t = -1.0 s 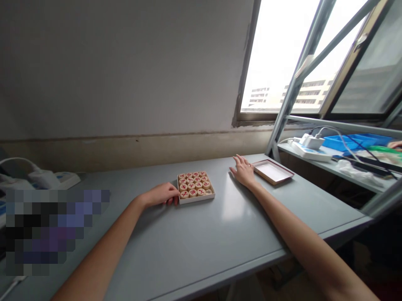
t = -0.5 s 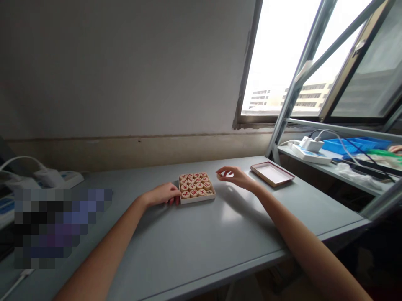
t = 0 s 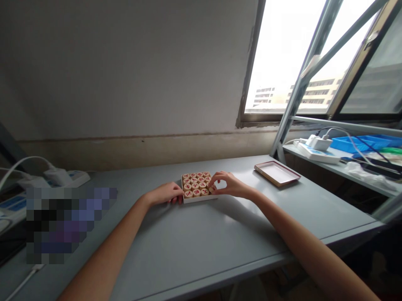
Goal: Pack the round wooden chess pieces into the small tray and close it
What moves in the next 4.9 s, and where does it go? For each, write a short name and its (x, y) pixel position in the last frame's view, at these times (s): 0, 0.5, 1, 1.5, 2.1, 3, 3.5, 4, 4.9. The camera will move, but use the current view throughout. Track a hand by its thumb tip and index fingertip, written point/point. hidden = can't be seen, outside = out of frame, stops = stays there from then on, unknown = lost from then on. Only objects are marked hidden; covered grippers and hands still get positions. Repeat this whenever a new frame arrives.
printed cardboard box lid: (277, 173) (277, 173) (252, 167) (224, 165) (200, 185) (198, 183) (197, 184) (200, 172) (150, 172)
left hand: (183, 194)/(181, 204) (184, 194)/(181, 204) (179, 180)/(179, 190) (177, 169)/(177, 181) (186, 177)/(182, 191) (181, 177)/(178, 172) (181, 177)/(179, 176) (185, 162)/(179, 153) (173, 167)/(175, 163)
right hand: (212, 193)/(210, 189) (220, 176)/(223, 176) (248, 164)/(244, 164) (230, 156)/(218, 162) (213, 176)/(212, 167) (207, 175)/(204, 166) (206, 176)/(205, 168) (206, 167)/(208, 155) (207, 174)/(203, 172)

